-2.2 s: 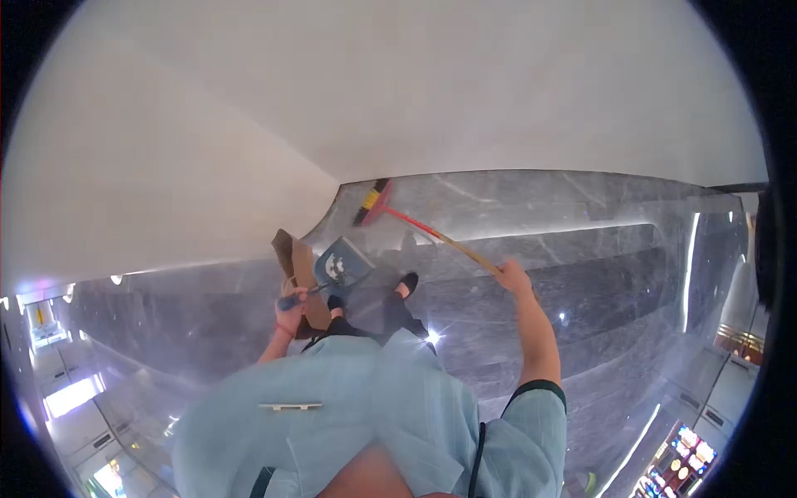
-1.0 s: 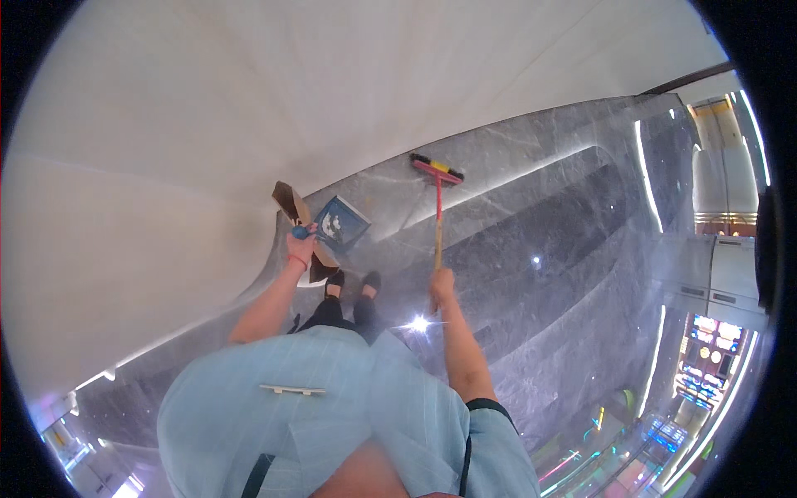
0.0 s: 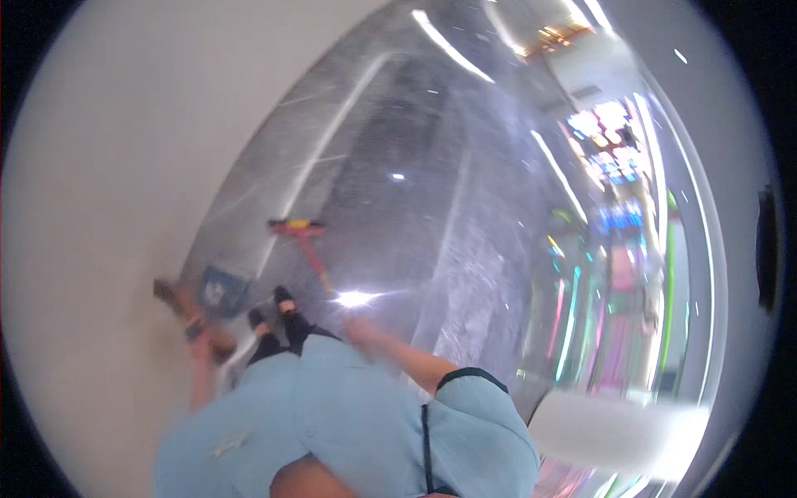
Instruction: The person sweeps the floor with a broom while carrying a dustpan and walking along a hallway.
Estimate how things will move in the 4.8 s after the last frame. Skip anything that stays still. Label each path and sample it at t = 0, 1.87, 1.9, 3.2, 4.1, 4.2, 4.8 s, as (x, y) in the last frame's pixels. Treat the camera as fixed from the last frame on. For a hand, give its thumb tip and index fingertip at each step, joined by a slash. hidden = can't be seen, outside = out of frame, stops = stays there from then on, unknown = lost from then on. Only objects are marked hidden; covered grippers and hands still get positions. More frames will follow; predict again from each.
red broom with wooden handle: (314, 259) (342, 111) (347, 106) (294, 153) (338, 146) (344, 134) (359, 74)
blue long-handled dustpan: (222, 294) (260, 166) (264, 161) (245, 169) (261, 156) (275, 140) (322, 73)
brown paper bag: (191, 316) (228, 184) (231, 180) (222, 185) (214, 161) (227, 144) (289, 78)
left hand: (193, 329)/(193, 318) (230, 189)/(229, 186) (231, 188)/(231, 185) (231, 183)/(225, 180) (244, 173)/(244, 166) (254, 158)/(253, 152) (305, 91)/(306, 89)
right hand: (344, 330)/(346, 332) (358, 164)/(357, 166) (357, 157)/(356, 159) (338, 206)/(338, 206) (360, 208)/(358, 206) (364, 194)/(363, 193) (372, 112)/(371, 112)

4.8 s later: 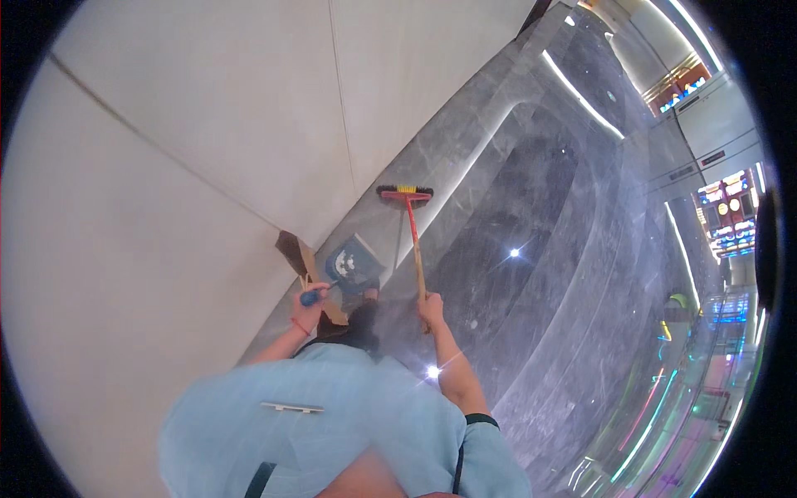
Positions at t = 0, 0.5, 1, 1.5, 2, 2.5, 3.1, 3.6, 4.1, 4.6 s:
red broom with wooden handle: (415, 239) (439, 187) (485, 142) (466, 162) (474, 162) (453, 192) (506, 123) (491, 115) (503, 137) (533, 116)
blue long-handled dustpan: (351, 265) (387, 218) (406, 180) (409, 171) (402, 177) (399, 176) (417, 156) (438, 141) (446, 140) (467, 117)
brown paper bag: (308, 275) (352, 218) (378, 188) (382, 186) (375, 190) (372, 186) (390, 166) (412, 148) (416, 136) (438, 112)
left hand: (325, 295)/(328, 291) (361, 246)/(365, 240) (392, 206)/(393, 202) (390, 193)/(390, 187) (382, 192)/(382, 189) (390, 186)/(388, 186) (409, 172)/(409, 169) (424, 154)/(424, 151) (427, 141)/(425, 138) (450, 122)/(449, 118)
right hand: (422, 299)/(422, 296) (439, 242)/(439, 242) (486, 189)/(484, 192) (498, 217)/(497, 218) (505, 222)/(501, 221) (510, 247)/(507, 249) (520, 164)/(521, 167) (504, 152)/(504, 155) (556, 188)/(550, 190) (551, 159)/(552, 159)

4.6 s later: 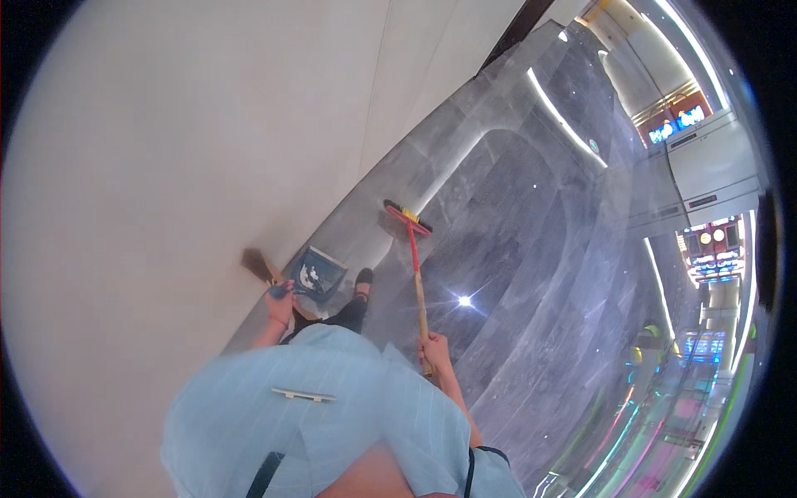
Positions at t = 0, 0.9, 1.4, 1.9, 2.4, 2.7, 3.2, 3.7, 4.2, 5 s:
red broom with wooden handle: (416, 268) (473, 186) (475, 145) (460, 185) (494, 197) (504, 173) (512, 132) (513, 96) (524, 96) (560, 86)
blue long-handled dustpan: (316, 275) (389, 186) (414, 166) (407, 168) (430, 154) (452, 139) (479, 105) (489, 84) (497, 83) (520, 76)
brown paper bag: (274, 279) (355, 189) (387, 170) (377, 169) (394, 143) (421, 130) (452, 99) (468, 77) (482, 78) (505, 66)
left hand: (290, 290)/(290, 283) (368, 199)/(369, 193) (392, 178)/(391, 176) (389, 176)/(388, 173) (408, 156)/(408, 151) (429, 140)/(429, 136) (460, 105)/(459, 103) (480, 85)/(480, 83) (485, 82)/(484, 80) (510, 73)/(510, 70)
right hand: (420, 342)/(420, 344) (482, 240)/(482, 243) (476, 183)/(475, 185) (511, 242)/(506, 242) (499, 258)/(500, 260) (513, 231)/(513, 232) (531, 176)/(530, 178) (536, 133)/(534, 136) (538, 127)/(538, 129) (575, 116)/(575, 118)

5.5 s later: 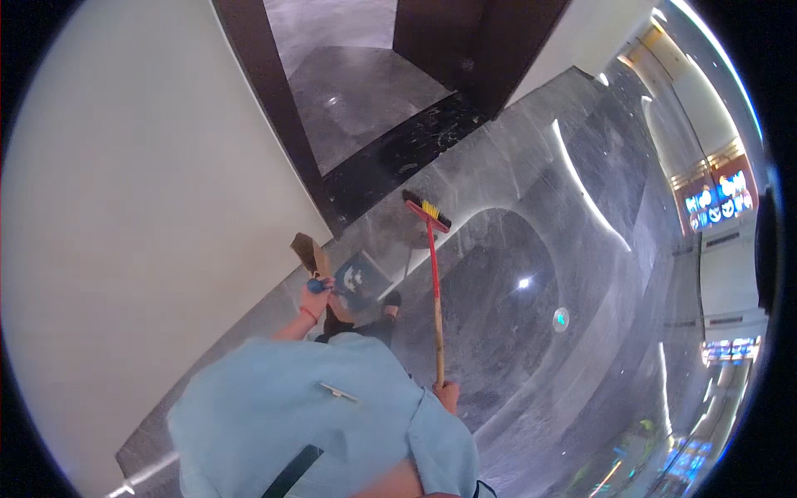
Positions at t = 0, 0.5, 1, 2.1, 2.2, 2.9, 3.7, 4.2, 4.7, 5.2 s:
red broom with wooden handle: (436, 284) (450, 241) (405, 164) (392, 201) (391, 175) (418, 177) (456, 113) (520, 131) (479, 95) (495, 119)
blue long-handled dustpan: (359, 281) (389, 248) (381, 226) (363, 242) (366, 222) (381, 215) (407, 158) (436, 107) stops
brown paper bag: (320, 274) (353, 247) (355, 250) (354, 263) (359, 246) (368, 242) (391, 177) (410, 111) (415, 99) (410, 96)
left hand: (330, 290)/(332, 284) (370, 265)/(371, 260) (377, 247)/(372, 241) (379, 238)/(366, 242) (379, 231)/(377, 227) (385, 236)/(382, 234) (393, 173)/(384, 174) (413, 110)/(408, 109) (411, 102)/(410, 100) (412, 99)/(412, 99)
right hand: (438, 383)/(439, 388) (483, 333)/(487, 337) (471, 203)/(474, 204) (471, 186)/(463, 186) (461, 185)/(456, 184) (495, 195)/(488, 190) (515, 121)/(509, 122) (552, 163)/(551, 162) (497, 127)/(495, 123) (513, 152)/(513, 156)

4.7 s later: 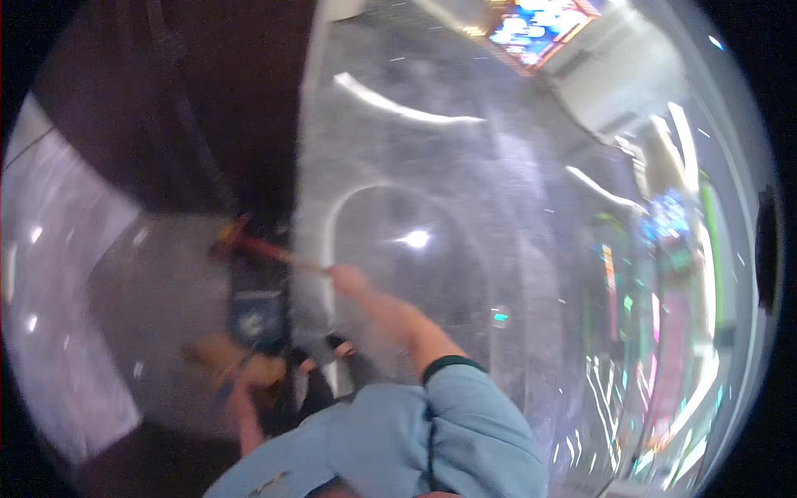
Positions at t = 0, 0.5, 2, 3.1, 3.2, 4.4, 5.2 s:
red broom with wooden handle: (276, 254) (321, 264) (397, 325) (315, 307) (300, 314) (262, 282) (178, 271)
blue long-handled dustpan: (255, 320) (248, 326) (258, 323) (248, 327) (244, 324) (180, 350) (134, 358)
brown paper bag: (234, 361) (225, 360) (227, 338) (225, 344) (220, 337) (172, 384) (139, 401)
left hand: (238, 375)/(232, 367) (231, 363)/(230, 361) (240, 348)/(241, 346) (244, 355)/(245, 352) (246, 352)/(247, 346) (185, 377)/(181, 374) (141, 394)/(137, 394)
right hand: (335, 283)/(326, 273) (386, 311)/(386, 307) (414, 387)/(411, 388) (358, 353)/(357, 355) (360, 366)/(361, 370) (314, 277)/(316, 281) (224, 257)/(234, 256)

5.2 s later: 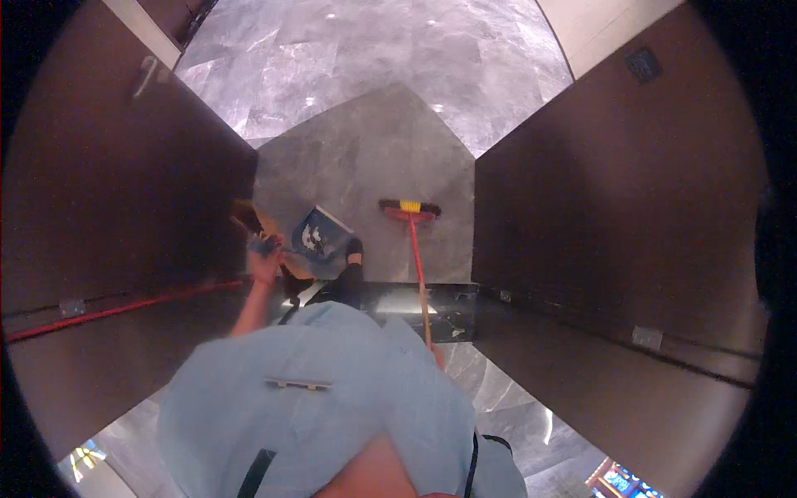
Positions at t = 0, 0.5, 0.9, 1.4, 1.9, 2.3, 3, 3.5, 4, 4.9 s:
red broom with wooden handle: (418, 268) (440, 167) (459, 161) (425, 109) (426, 82) (400, 57) (290, 1) (234, 34) (164, 80) (182, 40)
blue long-handled dustpan: (320, 238) (347, 164) (373, 139) (373, 131) (338, 87) (312, 62) (262, 26) (214, 48) (188, 63) (151, 78)
brown paper bag: (269, 242) (308, 168) (340, 143) (338, 132) (304, 104) (281, 72) (239, 44) (204, 66) (186, 77) (153, 84)
left hand: (278, 245)/(277, 239) (316, 178)/(321, 169) (350, 150)/(352, 145) (351, 137)/(349, 130) (324, 102)/(323, 97) (304, 66)/(303, 64) (254, 36)/(254, 35) (217, 53)/(217, 53) (198, 66)/(197, 66) (156, 79)/(157, 79)
right hand: (430, 335)/(430, 341) (454, 238)/(452, 240) (468, 213)/(469, 216) (493, 156)/(494, 158) (464, 113)/(467, 117) (441, 60)/(445, 63) outside (295, 0)/outside (194, 38)/(197, 40) outside

